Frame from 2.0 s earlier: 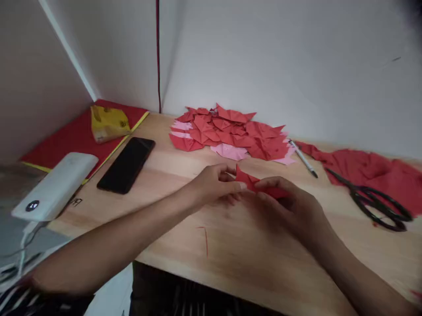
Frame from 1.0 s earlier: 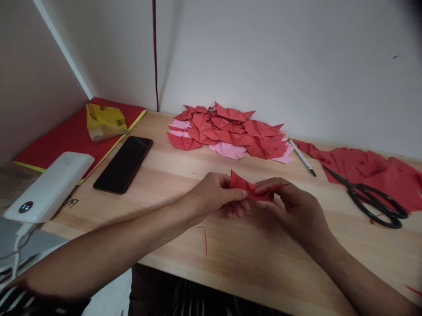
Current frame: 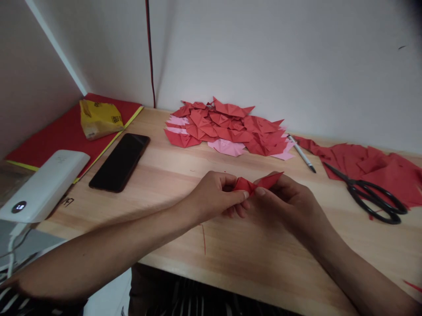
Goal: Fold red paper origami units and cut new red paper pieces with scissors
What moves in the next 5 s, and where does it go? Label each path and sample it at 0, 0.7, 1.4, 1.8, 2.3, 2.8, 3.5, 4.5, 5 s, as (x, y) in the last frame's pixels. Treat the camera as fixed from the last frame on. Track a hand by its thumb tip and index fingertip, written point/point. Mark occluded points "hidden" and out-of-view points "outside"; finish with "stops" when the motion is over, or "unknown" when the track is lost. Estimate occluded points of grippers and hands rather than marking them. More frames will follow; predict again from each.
left hand: (250, 195)/(252, 197) (250, 201)/(249, 201) (251, 200)/(249, 202) (250, 200)/(247, 207) (254, 207)/(251, 211) (254, 205)/(251, 211) (255, 206)/(254, 213) (256, 206)/(250, 213) (254, 204)/(248, 210)
right hand: (254, 189)/(257, 192) (252, 190)/(257, 193) (252, 189)/(252, 193) (250, 191)/(254, 198) (248, 199)/(253, 219) (250, 191)/(264, 216) (249, 193)/(255, 217) (248, 194)/(262, 212) (250, 195)/(265, 218)

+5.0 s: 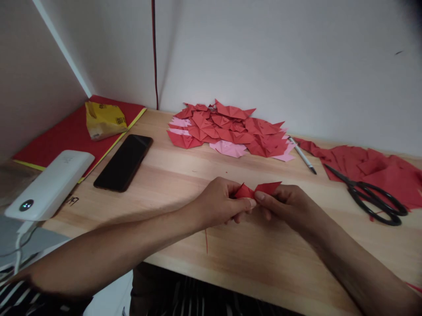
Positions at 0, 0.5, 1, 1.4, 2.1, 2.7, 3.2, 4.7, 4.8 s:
red origami unit: (255, 191) (254, 188) (256, 189) (253, 186) (253, 183) (251, 183) (249, 184) (250, 186) (251, 182)
left hand: (256, 204)/(250, 210) (258, 202)/(252, 206) (245, 201)/(253, 197) (256, 202)/(254, 197) (257, 191)/(255, 191) (255, 191)/(251, 190) (255, 192)/(245, 188) (253, 182)/(243, 183) (262, 189)/(249, 187)
right hand: (251, 195)/(267, 218) (253, 193)/(254, 199) (254, 192)/(255, 199) (252, 193)/(251, 200) (253, 191)/(251, 195) (250, 191)/(247, 196) (248, 193)/(246, 200) (247, 197)/(248, 203) (248, 198)/(251, 203)

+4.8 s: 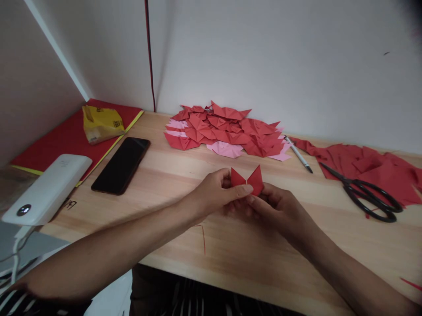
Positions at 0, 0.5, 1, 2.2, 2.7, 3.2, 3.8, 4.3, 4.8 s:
left hand: (257, 190)/(245, 187) (255, 192)/(243, 208) (252, 190)/(245, 204) (252, 188)/(244, 200) (259, 194)/(247, 202) (256, 194)/(246, 202) (255, 191)/(235, 203) (253, 191)/(240, 205) (255, 193)/(238, 207)
right hand: (244, 199)/(247, 203) (239, 206)/(240, 209) (243, 203)/(246, 213) (243, 201)/(249, 217) stops

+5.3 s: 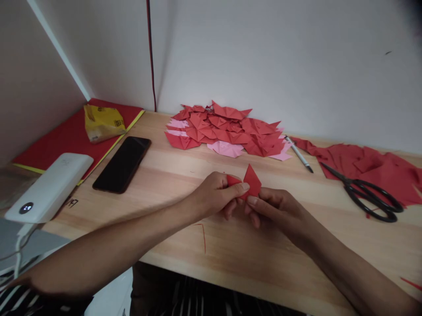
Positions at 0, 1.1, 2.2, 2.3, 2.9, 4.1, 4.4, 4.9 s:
red origami unit: (247, 183) (247, 189) (248, 186) (248, 186) (246, 184) (242, 194) (245, 186) (248, 181)
left hand: (251, 186)/(244, 208) (256, 195)/(250, 208) (254, 191)/(244, 205) (254, 192)/(244, 205) (258, 190)/(236, 205) (256, 202)/(248, 210) (257, 198)/(245, 203) (256, 187)/(239, 199)
right hand: (245, 198)/(247, 215) (248, 199)/(249, 220) (245, 201)/(250, 224) (244, 202)/(251, 224) (245, 201)/(247, 219) (242, 219)/(248, 233) (244, 203)/(243, 219) (247, 195)/(249, 213)

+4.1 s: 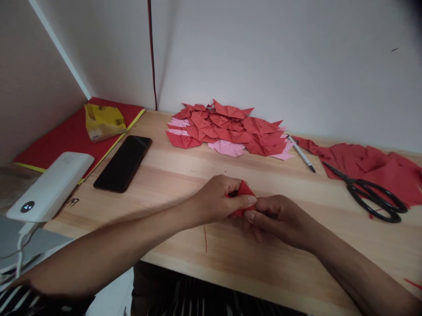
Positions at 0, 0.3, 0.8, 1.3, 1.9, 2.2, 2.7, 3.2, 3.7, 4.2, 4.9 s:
red origami unit: (244, 194) (246, 185) (250, 181) (250, 177) (248, 181) (247, 181) (257, 172) (254, 186) (248, 172) (249, 176) (249, 183)
left hand: (258, 201)/(250, 210) (259, 198)/(247, 202) (258, 186)/(241, 199) (253, 181)/(244, 193) (263, 191)/(248, 198) (263, 191)/(245, 199) (243, 164)/(238, 189) (265, 203)/(267, 182) (251, 177)/(250, 176) (253, 181)/(249, 185) (256, 188)/(249, 196)
right hand: (244, 219)/(250, 233) (245, 203)/(245, 218) (249, 195)/(250, 213) (252, 190)/(254, 208) (253, 196)/(254, 211) (254, 198)/(253, 213) (264, 183)/(267, 204) (266, 194)/(271, 215) (269, 178)/(269, 198) (261, 188)/(260, 182) (261, 195)/(253, 192)

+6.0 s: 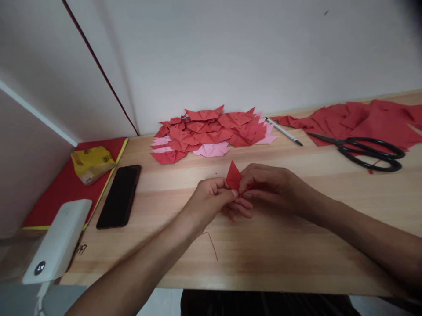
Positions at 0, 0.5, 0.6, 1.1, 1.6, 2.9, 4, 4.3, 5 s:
left hand: (245, 192)/(243, 195) (242, 194)/(238, 195) (242, 191)/(238, 189) (240, 194)/(236, 169) (243, 196)/(237, 168) (241, 192)/(232, 166) (251, 192)/(246, 199) (249, 189)/(246, 192) (249, 186)/(244, 187)
right hand: (245, 196)/(242, 195) (244, 195)/(244, 195) (244, 192)/(243, 193) (247, 191)/(250, 194) (249, 190)/(251, 192) (247, 183)/(253, 183) (246, 190)/(251, 195) (246, 187)/(251, 191) (244, 178)/(252, 196)

